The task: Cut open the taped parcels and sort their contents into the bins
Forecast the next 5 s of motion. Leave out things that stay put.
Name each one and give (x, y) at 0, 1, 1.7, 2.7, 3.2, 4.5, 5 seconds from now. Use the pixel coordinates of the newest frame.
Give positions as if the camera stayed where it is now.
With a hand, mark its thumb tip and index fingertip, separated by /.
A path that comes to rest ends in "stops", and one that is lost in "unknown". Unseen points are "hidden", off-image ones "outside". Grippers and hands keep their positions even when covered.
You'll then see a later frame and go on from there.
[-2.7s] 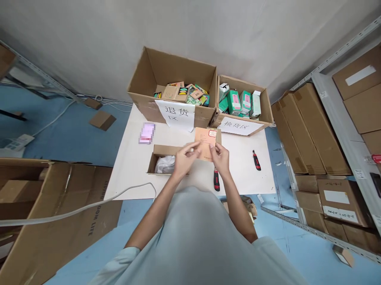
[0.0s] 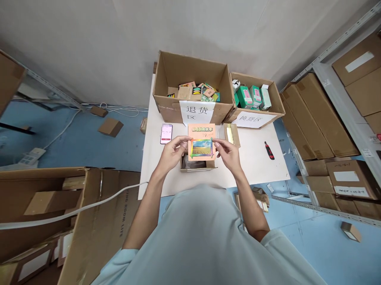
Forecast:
orange product box with landscape picture: (202, 142) (200, 160) (216, 90) stops
open cardboard box with plastic wrap inside: (198, 162) (198, 162) (198, 162) (282, 172) (321, 248) hidden hidden
small taped cardboard parcel: (232, 135) (232, 135) (232, 135) (232, 135) (232, 135) (231, 137) (221, 143)
left hand: (190, 144)/(191, 141) (193, 153)/(192, 155) (174, 124)/(173, 120) (265, 158)/(253, 156) (317, 227)/(308, 226) (208, 153)/(205, 153) (200, 157)/(195, 153)
right hand: (215, 143)/(212, 141) (209, 158)/(208, 161) (211, 133)/(212, 133) (299, 192)/(286, 181) (336, 277)/(324, 269) (226, 147)/(234, 143) (223, 156)/(227, 145)

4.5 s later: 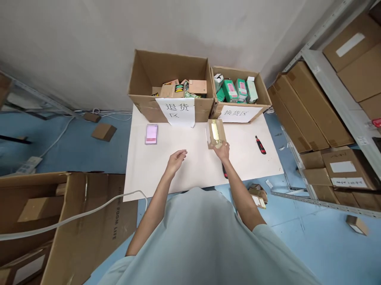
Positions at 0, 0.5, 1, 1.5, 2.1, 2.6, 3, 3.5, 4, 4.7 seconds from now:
small taped cardboard parcel: (216, 134) (206, 140) (201, 163) (200, 161) (200, 162) (200, 160) (201, 161) (207, 158) (212, 158) (189, 160)
left hand: (187, 152)/(187, 151) (184, 156)/(179, 152) (193, 177)/(188, 163) (189, 170)/(186, 165) (193, 173)/(187, 170) (193, 170)/(188, 168) (189, 165)/(186, 163) (198, 164)/(196, 161) (209, 165)/(209, 158) (173, 165)/(172, 163)
right hand: (211, 145)/(221, 140) (209, 154)/(213, 142) (213, 171)/(216, 155) (214, 162)/(214, 157) (215, 167)/(213, 166) (214, 168)/(212, 165) (214, 161)/(213, 159) (222, 158)/(222, 159) (228, 158)/(225, 161) (191, 167)/(191, 162)

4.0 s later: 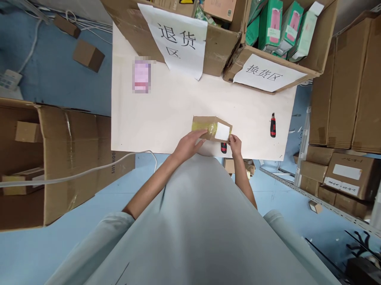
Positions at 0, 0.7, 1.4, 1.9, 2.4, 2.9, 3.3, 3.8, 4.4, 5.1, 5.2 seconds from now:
small taped cardboard parcel: (212, 130) (184, 126) (199, 132) (196, 134) (191, 131) stops
red and black utility knife: (224, 146) (224, 146) (224, 146) (224, 146) (221, 138) (198, 136) (157, 134) (158, 131) (158, 131) (221, 128) (222, 129)
left hand: (205, 140)/(208, 131) (164, 127)/(164, 123) (184, 133)/(180, 136) (178, 136)/(178, 135) (173, 138)/(171, 130) (175, 136)/(176, 128) (175, 135)/(176, 127) (176, 135)/(176, 127) (175, 134)/(175, 126) stops
right hand: (230, 134)/(226, 135) (184, 136)/(185, 129) (215, 133)/(214, 139) (211, 138)/(211, 138) (222, 141)/(227, 137) (209, 130)/(211, 132) (182, 133)/(184, 130) (182, 133)/(184, 130) (182, 131)/(180, 131) (219, 130)/(217, 130) (216, 132)/(215, 132)

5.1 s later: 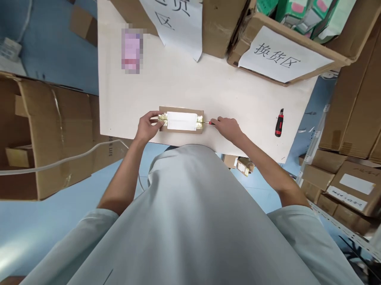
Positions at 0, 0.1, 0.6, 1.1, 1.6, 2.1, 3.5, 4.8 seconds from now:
small taped cardboard parcel: (182, 120) (181, 120) (166, 120) (176, 121) (176, 125) (176, 126) (178, 123) (183, 126)
red and black utility knife: (211, 123) (210, 124) (214, 127) (198, 124) (191, 126) (163, 136) (156, 135) (203, 141)
left hand: (165, 122)/(162, 114) (165, 122)/(161, 114) (146, 123)/(142, 114) (157, 123)/(156, 115) (162, 115)/(164, 108) (169, 121)/(173, 115) (171, 118)/(171, 113) (189, 126)/(194, 124)
right hand: (214, 124)/(213, 124) (211, 126)/(210, 125) (210, 127)/(206, 127) (198, 125)/(195, 125) (193, 129)/(195, 124) (163, 145)/(174, 130) (166, 148)/(170, 138) (204, 147)/(207, 142)

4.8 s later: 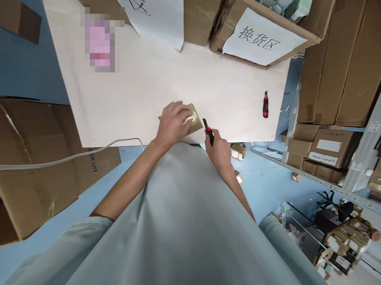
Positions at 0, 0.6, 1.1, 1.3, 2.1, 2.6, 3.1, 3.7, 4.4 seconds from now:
red and black utility knife: (208, 131) (201, 125) (201, 122) (200, 119) (203, 123) (213, 141) (203, 124) (204, 127) (206, 132)
right hand: (208, 136)/(209, 132) (202, 128)/(203, 119) (202, 129)/(204, 115) (205, 129)/(205, 116) (208, 130)/(206, 122) (218, 146)/(216, 143) (203, 128)/(205, 116) (209, 132)/(207, 121) (210, 138)/(209, 131)

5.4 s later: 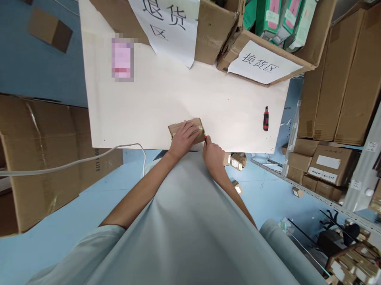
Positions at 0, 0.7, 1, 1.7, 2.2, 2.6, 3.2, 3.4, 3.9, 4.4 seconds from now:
small taped cardboard parcel: (187, 132) (187, 131) (181, 133) (172, 134) (190, 129) (190, 129) (191, 127) (191, 129) (191, 132) (194, 131)
red and black utility knife: (206, 139) (206, 141) (212, 144) (203, 139) (206, 133) (185, 129) (188, 128) (198, 130) (228, 139) (209, 132)
left hand: (195, 135)/(202, 133) (196, 132)/(199, 131) (189, 137)/(194, 134) (166, 143)/(156, 132) (175, 133)/(175, 125) (175, 134)/(175, 126) (174, 131)/(174, 124) (176, 131)/(175, 124) (175, 131)/(174, 125) (179, 127)/(177, 125)
right hand: (208, 145)/(208, 138) (208, 146)/(208, 142) (211, 147)/(210, 141) (199, 131)/(201, 134) (206, 135)/(205, 133) (185, 132)/(187, 128) (194, 129)/(193, 132) (207, 132)/(202, 133) (233, 142)/(232, 141) (218, 135)/(211, 132)

